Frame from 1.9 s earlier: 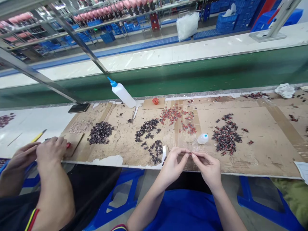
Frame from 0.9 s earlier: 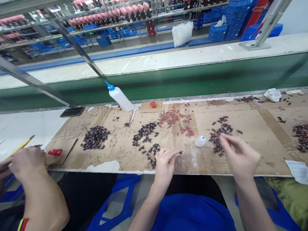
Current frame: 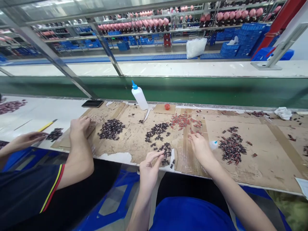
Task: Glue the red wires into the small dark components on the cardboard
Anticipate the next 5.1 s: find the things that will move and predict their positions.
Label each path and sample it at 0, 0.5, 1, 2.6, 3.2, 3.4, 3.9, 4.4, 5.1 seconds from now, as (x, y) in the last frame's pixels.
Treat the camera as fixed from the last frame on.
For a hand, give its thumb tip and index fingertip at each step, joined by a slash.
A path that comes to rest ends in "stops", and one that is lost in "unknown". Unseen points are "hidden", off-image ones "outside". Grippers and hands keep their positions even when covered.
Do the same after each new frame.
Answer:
small glue bottle with blue nozzle: (214, 145) (214, 145) (214, 145) (214, 145) (214, 145) (210, 145) (219, 147) (207, 148) (205, 148)
small dark component: (163, 153) (163, 160) (180, 173) hidden hidden hidden hidden hidden hidden
short red wire piece: hidden (185, 135) (182, 172) hidden hidden hidden hidden hidden hidden
left hand: (163, 155)/(164, 153) (159, 162)/(162, 160) (174, 174)/(180, 170) (169, 155)/(168, 143) (177, 144)/(178, 137) (168, 134)/(170, 133) (188, 149)/(190, 151) (186, 152)/(189, 150) (186, 152)/(189, 151)
right hand: (190, 140)/(187, 140) (184, 136)/(184, 138) (181, 180)/(180, 170) (235, 151)/(239, 145) (206, 152)/(212, 144) (207, 150)/(210, 147) (214, 149)/(216, 149) (204, 147)/(205, 153) (203, 147)/(204, 151)

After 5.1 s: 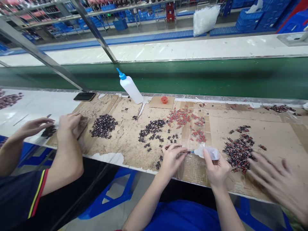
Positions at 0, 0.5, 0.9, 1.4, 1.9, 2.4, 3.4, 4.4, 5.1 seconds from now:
small glue bottle with blue nozzle: (207, 153) (210, 151) (212, 150) (206, 148) stops
small dark component: (189, 152) (189, 152) (188, 152) (188, 152) (189, 153) (189, 154) (196, 168) (196, 170) (205, 176)
short red wire piece: hidden hidden hidden (192, 145) (198, 158) (196, 162) (198, 169) (198, 170) (207, 176)
left hand: (185, 153)/(188, 152) (185, 153)/(188, 152) (187, 140)/(190, 142) (188, 145)/(191, 148) (190, 158)/(191, 155) (186, 154)/(188, 156) (193, 167)/(198, 167) (193, 171)/(196, 170) (203, 177)/(206, 178)

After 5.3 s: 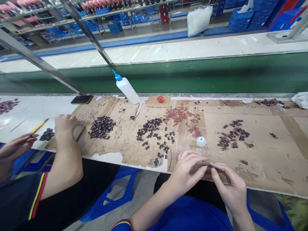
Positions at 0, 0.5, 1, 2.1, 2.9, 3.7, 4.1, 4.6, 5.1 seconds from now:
small glue bottle with blue nozzle: (201, 142) (201, 142) (213, 149) (209, 153) (225, 147) (212, 143) stops
small dark component: (209, 166) (247, 158) stops
short red wire piece: hidden hidden hidden hidden hidden hidden (194, 142) (195, 161) (202, 155)
left hand: (202, 166)/(206, 161) (173, 133)/(175, 135) (190, 152)/(191, 154) (187, 153)/(189, 153) (188, 154)/(190, 153) (187, 131)/(189, 131) (190, 142)/(192, 144) (193, 159)/(194, 164) (190, 155)/(191, 149)
right hand: (214, 169)/(211, 169) (200, 147)/(208, 137) (206, 154)/(212, 153) (206, 150)/(210, 156) (221, 149)/(228, 151) (212, 156)/(228, 154) (200, 156)/(199, 153) (195, 160)/(192, 162) (203, 157)/(201, 157)

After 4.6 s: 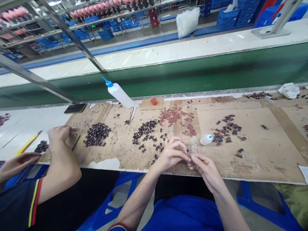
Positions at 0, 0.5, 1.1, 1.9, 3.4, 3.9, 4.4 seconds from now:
small glue bottle with blue nozzle: (206, 139) (206, 139) (206, 139) (206, 139) (209, 144) (210, 148) (205, 150)
small dark component: (187, 151) (186, 151) (191, 153) (195, 155) hidden hidden hidden
small dark component: hidden hidden hidden hidden (177, 141) (186, 149) (187, 150)
short red wire piece: (191, 158) (198, 152) (194, 153) (195, 155) hidden hidden hidden
left hand: (189, 157)/(190, 161) (186, 153)/(187, 148) (187, 153)/(190, 154) (192, 157)/(194, 156) (175, 140)/(178, 142) (183, 152)/(186, 148) (184, 152)/(184, 148)
right hand: (190, 157)/(188, 160) (198, 153)/(197, 154) (194, 154)/(194, 157) (196, 158)/(196, 154) (200, 145)/(207, 142) (207, 147)/(207, 147) (203, 147)/(203, 151)

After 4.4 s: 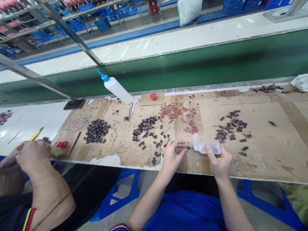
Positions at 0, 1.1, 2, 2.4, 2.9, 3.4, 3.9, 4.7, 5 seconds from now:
small glue bottle with blue nozzle: (207, 148) (207, 148) (212, 138) stops
small dark component: (188, 148) (188, 148) (188, 148) (188, 147) (188, 147) (191, 149) (193, 150) (222, 149) hidden
short red wire piece: hidden hidden hidden (194, 146) (194, 148) (192, 149) (194, 149) (223, 149) hidden
left hand: (185, 149)/(186, 145) (186, 149)/(186, 148) (183, 130)/(185, 131) (189, 147)/(192, 147) (184, 146)/(187, 146) (187, 149)/(192, 149) (191, 153)/(194, 150) (181, 145)/(183, 135) (161, 132)/(164, 132)
right hand: (205, 145)/(205, 149) (206, 144)/(205, 147) (200, 148)/(220, 143) (194, 148)/(193, 146) (195, 150)/(194, 146) (192, 151)/(192, 150) (194, 152)/(194, 151) (223, 153)/(226, 149) (211, 143)/(221, 134)

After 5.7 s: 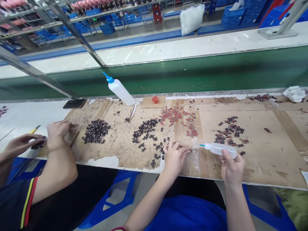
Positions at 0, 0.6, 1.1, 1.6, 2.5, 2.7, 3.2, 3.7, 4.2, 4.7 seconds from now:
small glue bottle with blue nozzle: (221, 150) (210, 150) (209, 150) (208, 149) (210, 141) stops
left hand: (189, 151)/(191, 151) (184, 151)/(188, 147) (185, 150)/(189, 148) (185, 150)/(189, 148) (187, 134)/(189, 135) (187, 134)/(188, 137) (190, 149)/(193, 147) (187, 150)/(191, 151) (191, 152)/(194, 152) (192, 153)/(194, 152)
right hand: (221, 148)/(222, 150) (208, 147)/(208, 150) (207, 146)/(207, 149) (206, 146)/(207, 149) (205, 145)/(220, 137) (208, 152)/(220, 145) (197, 151)/(195, 150) (195, 152)/(193, 151) (196, 153)/(194, 152) (196, 155)/(193, 153)

